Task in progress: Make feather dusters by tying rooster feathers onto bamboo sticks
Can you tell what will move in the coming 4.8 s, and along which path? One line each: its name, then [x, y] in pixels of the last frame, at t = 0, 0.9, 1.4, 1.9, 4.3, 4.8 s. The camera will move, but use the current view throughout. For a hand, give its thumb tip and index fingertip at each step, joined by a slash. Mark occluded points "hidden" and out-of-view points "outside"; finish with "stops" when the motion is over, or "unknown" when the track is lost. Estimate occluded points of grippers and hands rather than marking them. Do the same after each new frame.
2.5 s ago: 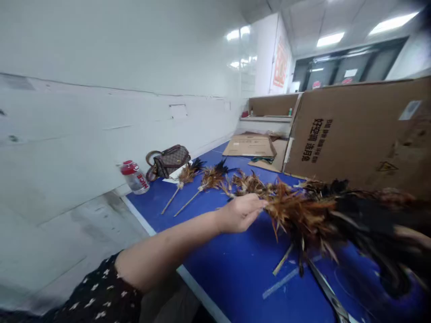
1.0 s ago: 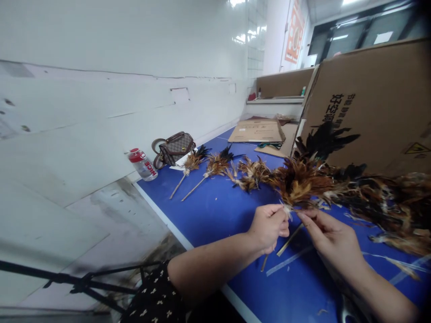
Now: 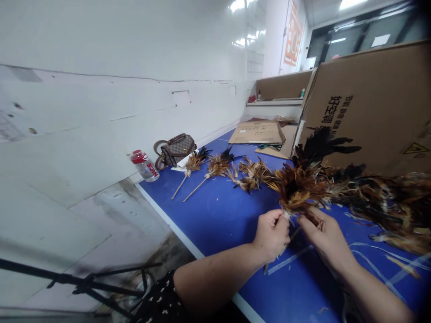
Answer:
brown and black feather duster on bamboo stick: [299, 189] [299, 194] [295, 192] [290, 189] [311, 199] [307, 200]
thin white plastic tying string: [288, 215] [286, 216] [282, 215] [283, 211] [296, 225] [294, 229]
left hand: [295, 212]/[288, 223] [289, 213]/[288, 226] [287, 211]/[286, 222] [283, 209]/[281, 218] [298, 226]/[298, 226] [299, 236]/[299, 237]
right hand: [295, 216]/[298, 219] [287, 215]/[304, 230] [284, 215]/[293, 211] [288, 215]/[290, 223] [298, 224]/[316, 237] unknown

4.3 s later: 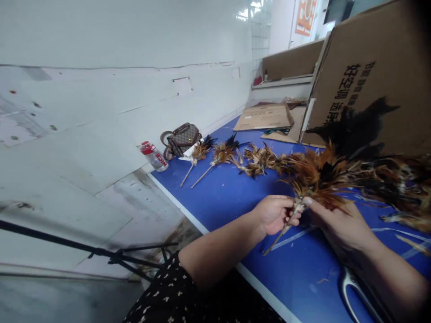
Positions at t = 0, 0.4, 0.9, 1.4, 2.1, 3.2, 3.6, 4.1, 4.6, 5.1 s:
brown and black feather duster on bamboo stick: [317, 179] [312, 181] [310, 185] [303, 185] [292, 190] [292, 190] [290, 185] [287, 183] [290, 186] [293, 187]
thin white plastic tying string: [300, 205] [298, 209] [295, 208] [290, 207] [289, 209] [289, 190] [288, 194] [284, 197] [289, 205] [293, 200]
left hand: [301, 206]/[301, 206] [302, 216]/[302, 217] [291, 197]/[287, 200] [291, 196]/[286, 198] [289, 204]/[286, 205] [295, 203]/[291, 210] [294, 203]/[290, 209] [290, 202]/[286, 202] [291, 210]/[287, 209] [287, 207]/[292, 210]

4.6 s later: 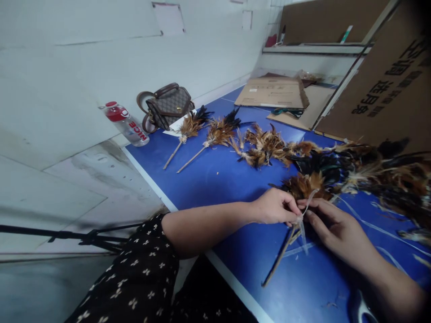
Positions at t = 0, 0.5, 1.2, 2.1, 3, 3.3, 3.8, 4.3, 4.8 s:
brown and black feather duster on bamboo stick: [308, 189] [312, 191] [314, 191] [310, 196] [313, 196] [314, 196] [310, 204] [309, 202] [312, 200]
thin white plastic tying string: [303, 214] [309, 209] [309, 211] [296, 212] [302, 198] [299, 189] [299, 196] stops
left hand: [304, 221]/[298, 217] [301, 216]/[305, 220] [300, 214]/[303, 219] [289, 208]/[287, 210] [308, 209]/[296, 207] [302, 194]/[287, 195] [304, 199]/[286, 199] [299, 195]/[281, 196] [298, 192]/[286, 193]
right hand: [306, 213]/[299, 206] [305, 216]/[300, 211] [314, 214]/[311, 221] [312, 225]/[316, 234] [328, 205]/[335, 231] [328, 204]/[334, 229] [315, 209]/[322, 235] [316, 212]/[324, 238] [316, 205]/[325, 231]

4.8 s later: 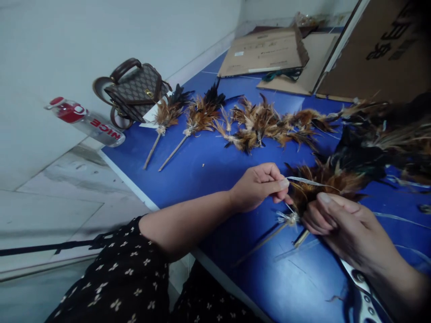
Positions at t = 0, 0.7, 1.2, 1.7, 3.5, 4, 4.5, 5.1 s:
brown and black feather duster on bamboo stick: [315, 190] [320, 195] [325, 195] [322, 198] [332, 204] [329, 200] [326, 198] [324, 201]
thin white plastic tying string: [296, 181] [300, 185] [310, 195] [309, 201] [315, 220] [312, 210] [306, 210] [309, 233]
left hand: [295, 183]/[281, 183] [300, 224]/[290, 217] [318, 229]/[300, 217] [316, 216]/[302, 205] [328, 241]/[306, 236] [322, 218]/[306, 226] [315, 213]/[305, 209] [303, 245]/[303, 241]
right hand: [320, 196]/[332, 226] [331, 195]/[339, 225] [341, 205]/[347, 233] [350, 225]/[341, 227] [331, 246]/[325, 232] [322, 245]/[322, 243] [317, 240]/[306, 231] [314, 239]/[309, 239]

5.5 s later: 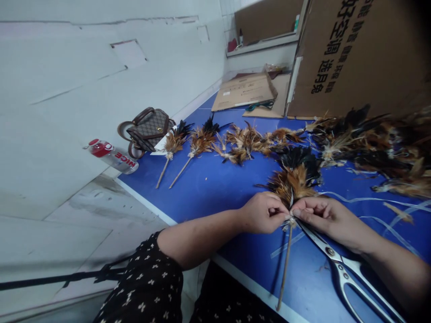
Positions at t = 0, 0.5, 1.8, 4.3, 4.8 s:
brown and black feather duster on bamboo stick: [293, 188] [292, 187] [293, 189] [328, 112] [329, 134]
large silver scissors: [333, 256] [333, 256] [333, 256] [343, 241] [338, 233]
thin white plastic tying string: [292, 214] [286, 213] [290, 215] [302, 170] [308, 182]
left hand: [291, 218]/[288, 222] [288, 216]/[285, 213] [279, 221]/[273, 217] [316, 164]/[292, 165] [316, 180]/[296, 180]
right hand: [294, 215]/[294, 221] [290, 214]/[286, 214] [302, 205]/[304, 212] [369, 250]/[304, 265] [351, 247]/[316, 270]

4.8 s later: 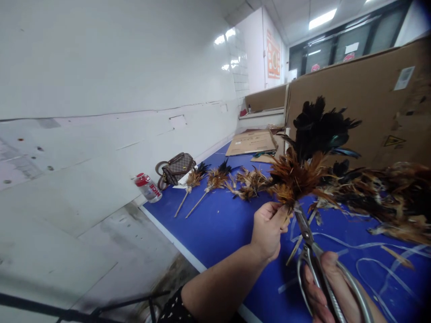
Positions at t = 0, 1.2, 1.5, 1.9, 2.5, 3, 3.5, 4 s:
brown and black feather duster on bamboo stick: [296, 179] [286, 190] [286, 192] [285, 192] [300, 190] [308, 195] [294, 193] [289, 193]
large silver scissors: [310, 245] [298, 258] stops
thin white plastic tying string: [290, 209] [284, 213] [285, 215] [285, 216] [296, 219] [291, 224] [295, 225] [286, 223]
left hand: [291, 206]/[284, 209] [287, 211]/[295, 216] [291, 212]/[291, 223] [289, 211]/[290, 222] [303, 219]/[298, 232] [303, 224]/[304, 228] [291, 213]/[292, 229] [287, 217]/[288, 228]
right hand: [318, 253]/[306, 286] [312, 251]/[309, 245] [300, 217]/[294, 212] [293, 220]/[293, 212] [305, 212]/[310, 215] [297, 218]/[300, 212] [300, 218]/[303, 223] [297, 217]/[299, 216]

